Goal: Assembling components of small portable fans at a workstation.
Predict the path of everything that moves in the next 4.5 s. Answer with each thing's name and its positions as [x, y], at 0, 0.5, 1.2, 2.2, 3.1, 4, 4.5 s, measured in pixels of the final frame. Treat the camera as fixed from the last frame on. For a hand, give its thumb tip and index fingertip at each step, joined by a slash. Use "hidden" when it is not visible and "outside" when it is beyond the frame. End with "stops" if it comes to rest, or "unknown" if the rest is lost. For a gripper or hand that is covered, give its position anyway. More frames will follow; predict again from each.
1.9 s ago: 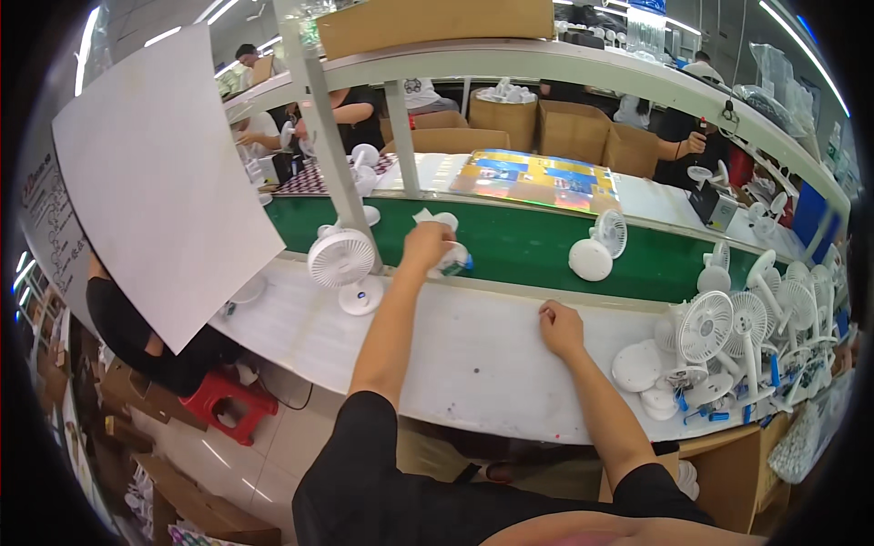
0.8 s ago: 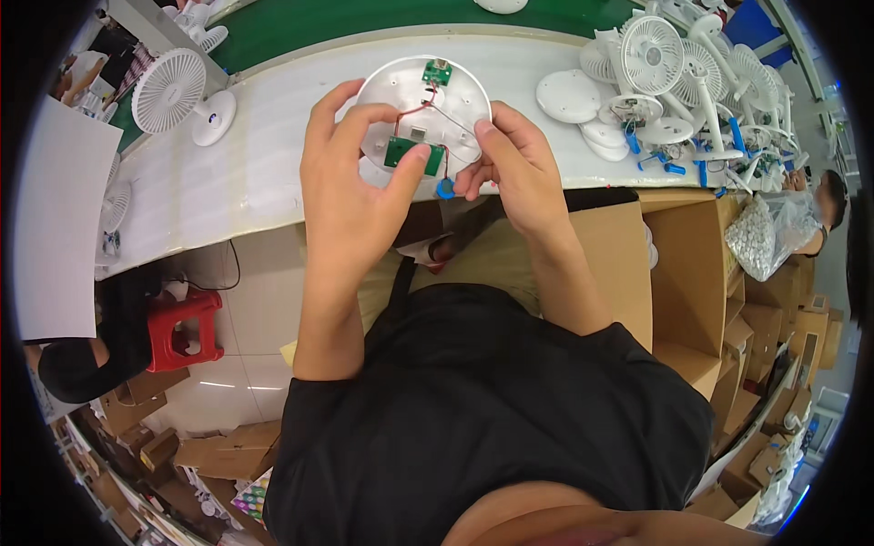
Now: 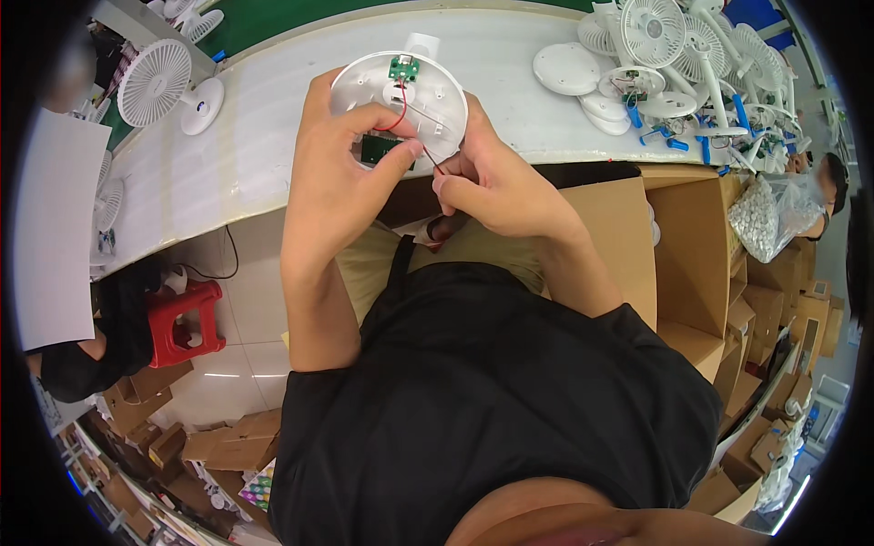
white portable fan: [400, 109] [413, 111] [434, 98] [429, 55] [426, 59] [345, 68] [343, 75]
round white base cover: [565, 68] [565, 68] [565, 68] [565, 68] [565, 68] [516, 53] [527, 84]
blue cylindrical battery: [436, 176] [432, 187] [468, 175] [483, 136] [432, 65] [340, 71] [337, 79]
left hand: [410, 153]/[406, 138] [406, 148]/[407, 134] [416, 114]/[397, 90] [380, 85]/[369, 65] [395, 83]/[378, 75] [287, 90]/[286, 75] [285, 104]/[262, 70]
right hand: [446, 191]/[430, 103] [456, 122]/[452, 46] [439, 91]/[423, 89] [504, 145]/[492, 109] [471, 66]/[468, 41] [492, 77]/[518, 51] [523, 106]/[545, 72]

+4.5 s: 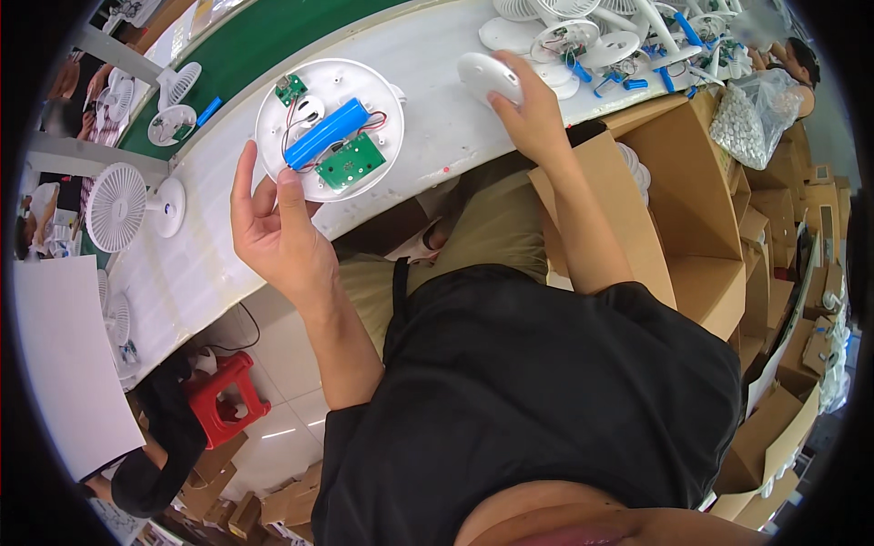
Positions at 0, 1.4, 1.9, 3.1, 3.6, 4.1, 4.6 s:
white portable fan: [329, 128] [396, 160] [390, 198] [425, 163] [369, 105] [357, 164] [327, 129]
round white base cover: [489, 79] [426, 199] [438, 253] [396, 201] [352, 137] [335, 229] [337, 200]
left hand: [288, 170]/[254, 146] [406, 280]/[324, 230] [417, 311]/[365, 254] [282, 217]/[355, 167] [286, 156]/[337, 146] [275, 225]/[337, 218] [265, 181]/[283, 161]
right hand: [492, 98]/[500, 61] [453, 208]/[433, 110] [456, 279]/[418, 205] [437, 235]/[364, 155] [384, 202]/[338, 141] [394, 286]/[329, 164] [394, 218]/[354, 171]

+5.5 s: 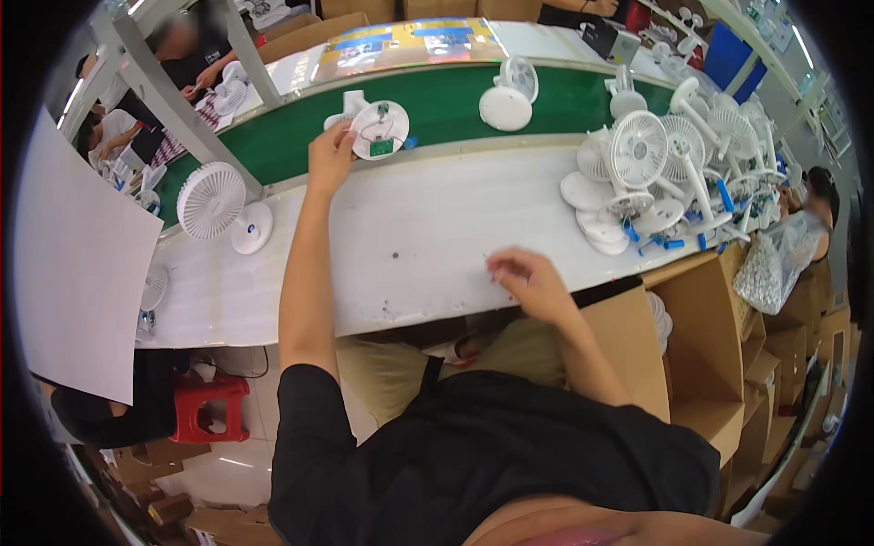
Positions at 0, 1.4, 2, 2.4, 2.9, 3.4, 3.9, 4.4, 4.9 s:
white portable fan: [376, 127] [483, 369] [442, 324] [441, 317] [447, 289] [447, 310] [451, 295] [451, 254] [486, 290]
blue cylindrical battery: [410, 143] [448, 372] [468, 351] [475, 342] [487, 281] [473, 295] [433, 248] [392, 245] [425, 273]
left hand: [349, 141]/[353, 130] [429, 290]/[420, 285] [425, 270]/[409, 261] [432, 263]/[426, 254] [400, 243]/[393, 242] [414, 257]/[408, 259] [406, 252]/[393, 261] [353, 242]/[340, 253] [370, 274]/[362, 269]
right hand: [500, 282]/[488, 264] [468, 305]/[460, 276] [453, 253]/[445, 238] [453, 245]/[442, 238] [519, 267]/[517, 245] [501, 299]/[482, 261] [462, 252]/[462, 240] [546, 217]/[543, 200] [561, 188]/[562, 177]

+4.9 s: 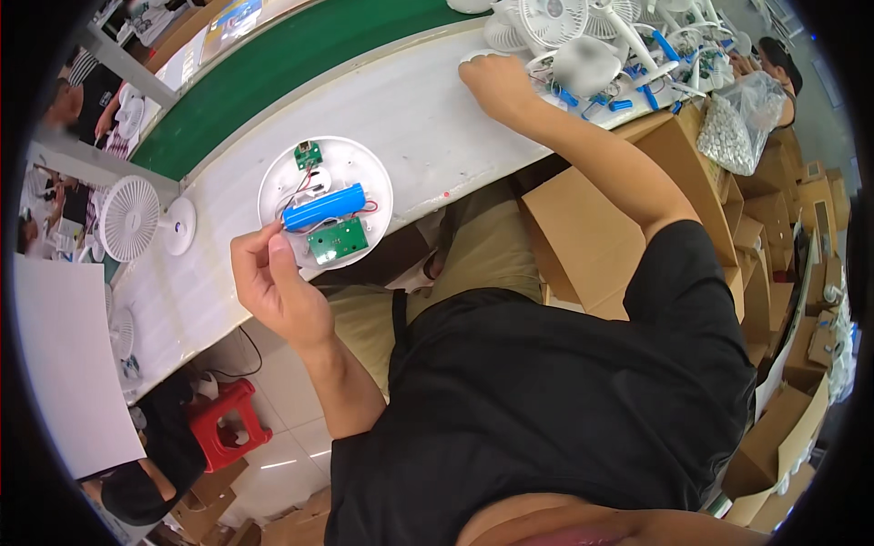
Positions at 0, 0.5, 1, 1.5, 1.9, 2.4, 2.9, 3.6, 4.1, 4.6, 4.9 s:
white portable fan: [325, 201] [317, 190] [312, 202] [310, 208] [301, 216] [293, 215] [293, 221] [289, 245] [306, 267] [328, 299] [341, 300]
round white base cover: [483, 63] [424, 131] [444, 152] [350, 202] [297, 228] [283, 224] [309, 238] [291, 268] [284, 301] [292, 342] [314, 342]
blue cylindrical battery: [324, 207] [319, 197] [314, 209] [322, 226] hidden hidden hidden hidden hidden hidden hidden
left hand: [280, 229]/[272, 227] [275, 221]/[252, 197] [274, 231]/[242, 210] [303, 248]/[268, 229] [294, 286]/[265, 256] [312, 308]/[275, 273] [343, 318]/[307, 282] [356, 300]/[317, 275] [253, 277]/[282, 262] [252, 301]/[291, 269] [258, 296]/[302, 277]
right hand: [478, 81]/[477, 71] [439, 130]/[436, 99] [460, 141]/[446, 111] [426, 192]/[410, 126] [375, 210]/[365, 153] [373, 254]/[359, 171] [366, 276]/[334, 226] [358, 281]/[346, 280] [366, 296]/[339, 278] [371, 322]/[312, 256] [365, 320]/[332, 250]

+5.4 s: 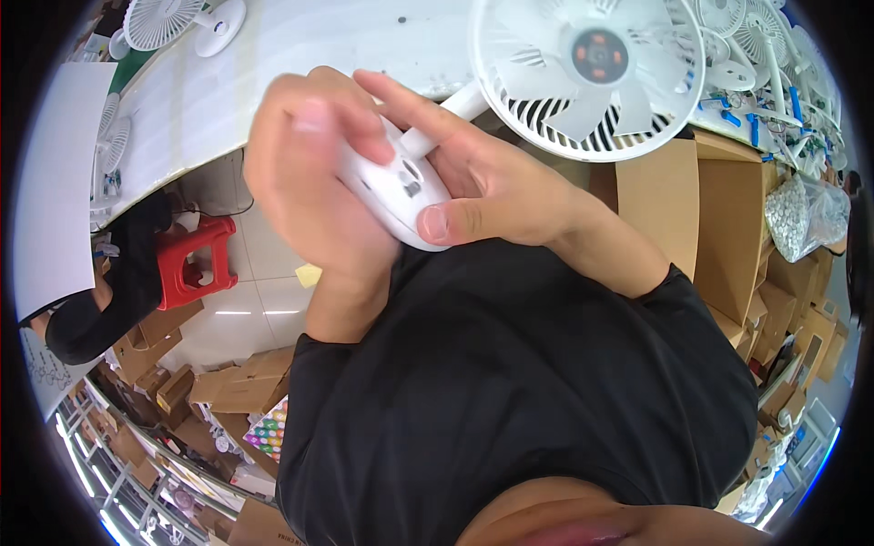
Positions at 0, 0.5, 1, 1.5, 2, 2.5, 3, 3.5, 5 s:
white portable fan: [437, 130] [456, 121] [414, 104] outside outside outside stops
round white base cover: [382, 202] [404, 191] [379, 190] [365, 112] outside outside stops
stack of round white covers: hidden hidden hidden hidden hidden [695, 191] [652, 170] [641, 157] [665, 191]
left hand: [283, 110]/[362, 115] [312, 172]/[392, 172] [256, 158]/[388, 119] [297, 70]/[340, 66] [298, 89]/[305, 88] [393, 39]/[398, 38] [556, 12]/outside [539, 23]/outside [605, 59]/[619, 26]
right hand: [416, 236]/[373, 83] [410, 243]/[382, 85] [409, 251]/[371, 69] [411, 169]/[372, 81] outside [628, 127]/[622, 114] [634, 183]/[635, 177] [620, 147]/[635, 146] [649, 187]/[660, 179]

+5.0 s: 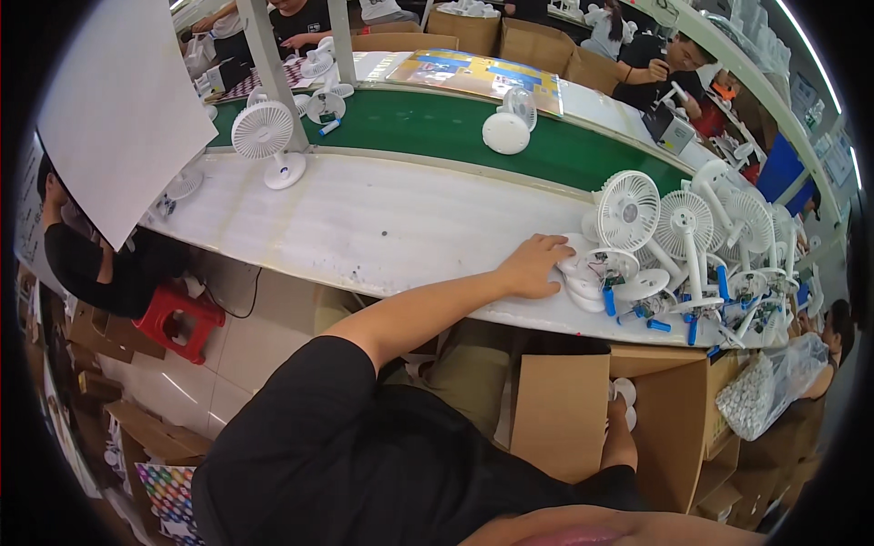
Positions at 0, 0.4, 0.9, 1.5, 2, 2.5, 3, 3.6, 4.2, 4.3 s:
white portable fan: [325, 104] [325, 104] [325, 104] [325, 104] [325, 104] [325, 104] [348, 102] [282, 162] [289, 210] [283, 209]
stack of round white covers: [617, 403] [621, 408] [600, 365] [506, 225] [521, 248] [498, 233] stops
left hand: [554, 283]/[572, 252] [553, 282]/[570, 254] [500, 241]/[507, 230] [492, 245]/[491, 219] [512, 283]/[516, 236] [404, 213]/[410, 209] [340, 110]/[342, 102] [360, 206]/[369, 196] [390, 268]/[389, 255] [389, 267]/[389, 249]
right hand: [602, 401]/[616, 393] [602, 408]/[615, 403] [611, 388]/[626, 359] [494, 276]/[490, 248] [513, 219]/[528, 213] [496, 277]/[494, 242] [427, 348]/[422, 339] [409, 226]/[414, 201] [432, 231]/[429, 215] [425, 232]/[424, 212]

